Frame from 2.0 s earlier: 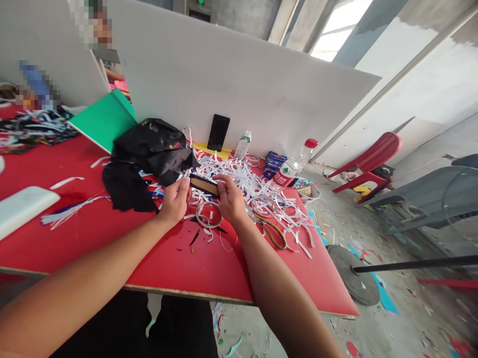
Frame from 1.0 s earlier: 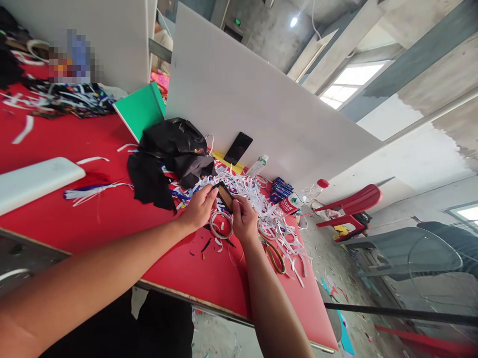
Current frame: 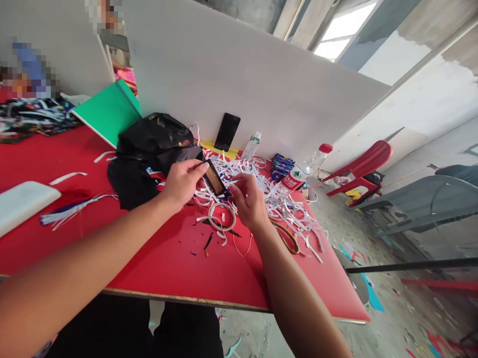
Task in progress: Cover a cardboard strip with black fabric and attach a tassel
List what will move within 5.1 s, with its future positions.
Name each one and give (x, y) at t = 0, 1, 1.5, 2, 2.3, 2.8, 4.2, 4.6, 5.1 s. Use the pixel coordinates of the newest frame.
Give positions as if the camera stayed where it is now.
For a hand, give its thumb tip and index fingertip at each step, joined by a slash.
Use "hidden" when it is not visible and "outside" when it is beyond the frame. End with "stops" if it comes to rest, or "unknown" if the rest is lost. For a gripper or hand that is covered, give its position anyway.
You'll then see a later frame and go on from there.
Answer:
cardboard strip wrapped in black fabric: (214, 178) (206, 175) (205, 174) (208, 176) (211, 180) (216, 185) stops
thin roll of double-sided tape: (222, 216) (230, 205) (229, 203) (227, 201) (229, 195) (220, 207) (221, 207) (217, 211) (216, 210)
left hand: (210, 164)/(205, 170) (200, 176)/(193, 178) (196, 175)/(190, 174) (200, 176)/(195, 175) (203, 180)/(200, 179) (207, 192)/(217, 189) (213, 194)/(220, 187) (212, 195)/(216, 190) (210, 196)/(218, 194)
right hand: (228, 189)/(227, 184) (234, 183)/(226, 179) (228, 189)/(219, 188) (227, 187)/(231, 190) (233, 183)/(236, 188) (227, 184)/(215, 182) (224, 185)/(218, 176) (217, 188)/(213, 178) (218, 188)/(213, 178)

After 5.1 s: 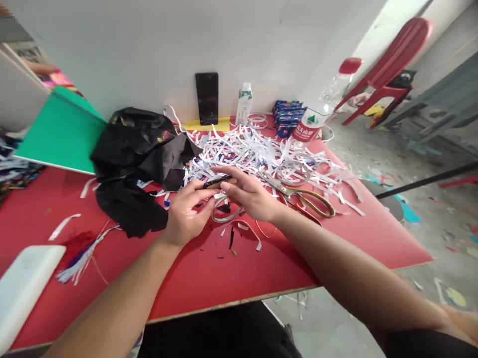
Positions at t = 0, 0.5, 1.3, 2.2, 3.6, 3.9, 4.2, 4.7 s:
cardboard strip wrapped in black fabric: (215, 183) (202, 173) (205, 173) (216, 185) (215, 184) (215, 182) stops
thin roll of double-sided tape: (226, 209) (225, 189) (223, 201) (234, 205) (213, 197) (210, 196) stops
left hand: (214, 196)/(221, 191) (196, 183)/(201, 177) (196, 178)/(194, 167) (218, 187)/(220, 175) (213, 184)/(215, 177) (201, 181)/(205, 174) stops
right hand: (218, 185)/(209, 172) (221, 186)/(216, 175) (219, 186)/(215, 186) (221, 189)/(216, 166) (219, 188)/(215, 172) (232, 177)/(234, 182) (233, 175)/(237, 179) (233, 174)/(239, 173)

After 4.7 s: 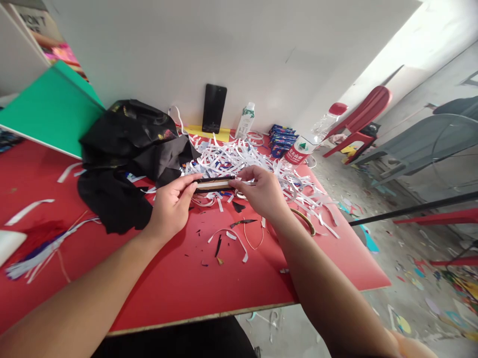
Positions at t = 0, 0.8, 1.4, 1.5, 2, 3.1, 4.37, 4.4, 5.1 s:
cardboard strip wrapped in black fabric: (214, 184) (210, 206) (209, 226) (209, 222) (207, 219) (208, 189) (211, 195) stops
thin roll of double-sided tape: (203, 198) hidden hidden hidden hidden (220, 210) (219, 217) stops
left hand: (196, 181)/(201, 174) (220, 198)/(219, 204) (220, 206)/(219, 215) (220, 206)/(219, 216) (218, 203)/(213, 216) (215, 192)/(212, 184) (214, 191)/(219, 202) (214, 190)/(219, 202) (216, 194)/(220, 203)
right hand: (229, 181)/(235, 181) (220, 194)/(215, 194) (218, 202)/(218, 205) (217, 202)/(217, 206) (218, 202)/(217, 207) (213, 198)/(217, 185) (216, 199)/(214, 175) (216, 199)/(215, 174) (217, 202)/(209, 177)

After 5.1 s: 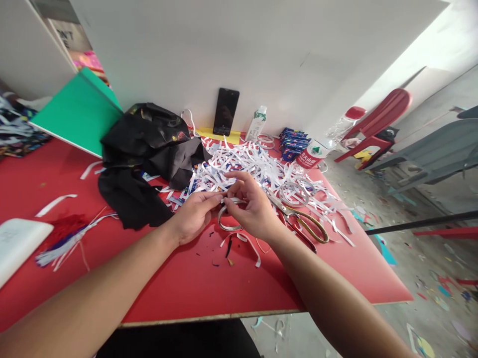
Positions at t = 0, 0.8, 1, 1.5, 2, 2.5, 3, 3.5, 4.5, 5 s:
cardboard strip wrapped in black fabric: (223, 197) (222, 198) (225, 199) (223, 196) (221, 197) (222, 197) (219, 191) (218, 190) (217, 185) (220, 196)
thin roll of double-sided tape: (232, 217) (235, 215) (238, 213) (236, 214) (234, 215) (235, 215) (222, 209) (210, 202) (215, 198) hidden
left hand: (230, 194)/(233, 204) (233, 199)/(238, 201) (231, 196)/(236, 206) (230, 194)/(236, 203) (225, 191)/(227, 207) (228, 194)/(232, 199) (209, 180)/(215, 190) (203, 175)/(210, 184) (205, 176)/(211, 178) (222, 194)/(220, 200)
right hand: (229, 202)/(223, 178) (227, 196)/(223, 194) (225, 195)/(224, 196) (226, 194)/(221, 195) (224, 194)/(218, 196) (223, 194)/(216, 195) (238, 183)/(241, 188) (237, 187)/(240, 191) (236, 181)/(240, 177) (239, 186)/(238, 189)

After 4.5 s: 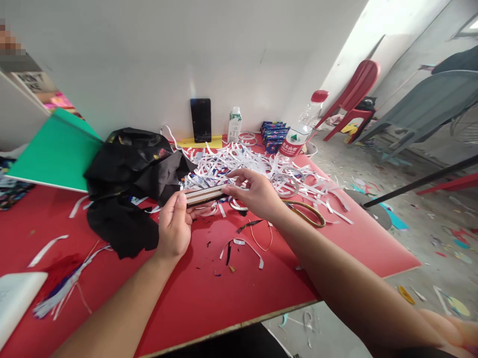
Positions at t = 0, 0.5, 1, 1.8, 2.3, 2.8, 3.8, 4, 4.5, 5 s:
cardboard strip wrapped in black fabric: (204, 196) (209, 206) (215, 211) (215, 214) (194, 215) (196, 215) (210, 199) (211, 201) (211, 203) (210, 206)
thin roll of double-sided tape: (203, 210) hidden hidden hidden hidden (231, 216) (234, 218) (234, 221) (234, 224) (233, 228)
left hand: (187, 191)/(196, 191) (209, 204)/(210, 210) (215, 205)/(224, 209) (215, 207)/(218, 220) (193, 192)/(201, 199) (199, 190)/(201, 202) (218, 203)/(214, 197) (221, 205)/(221, 199) (220, 205)/(224, 200) (214, 204)/(221, 205)
right hand: (222, 187)/(227, 182) (225, 192)/(225, 195) (219, 201)/(213, 201) (219, 203)/(218, 208) (219, 206)/(211, 210) (219, 198)/(218, 182) (213, 204)/(217, 208) stops

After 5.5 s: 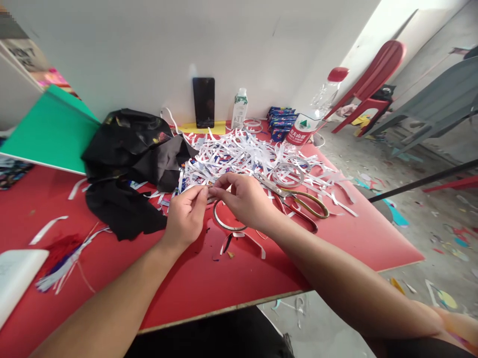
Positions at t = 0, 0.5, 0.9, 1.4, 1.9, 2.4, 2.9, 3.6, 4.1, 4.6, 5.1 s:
cardboard strip wrapped in black fabric: (210, 192) (205, 188) (205, 184) (207, 184) (208, 185) (208, 183) (209, 191) (212, 197) (198, 196) stops
thin roll of double-sided tape: (230, 215) (229, 205) (204, 197) (205, 197) (205, 197) (204, 198) hidden hidden hidden hidden (233, 207)
left hand: (207, 188)/(215, 197) (199, 182)/(206, 193) (188, 178)/(198, 186) (190, 176)/(199, 180) (194, 177)/(202, 179) (189, 176)/(199, 178) (212, 191)/(215, 196) (214, 197)/(216, 206) (198, 181)/(201, 199) (202, 179)/(200, 201) (199, 179)/(204, 190)
right hand: (211, 189)/(212, 194) (212, 188)/(206, 184) (225, 180)/(221, 181) (224, 174)/(225, 177) (225, 173)/(227, 177) (225, 170)/(228, 173) (217, 186)/(211, 191) (216, 190)/(216, 195) (220, 185)/(214, 188) (232, 174)/(236, 140) (215, 186)/(235, 197)

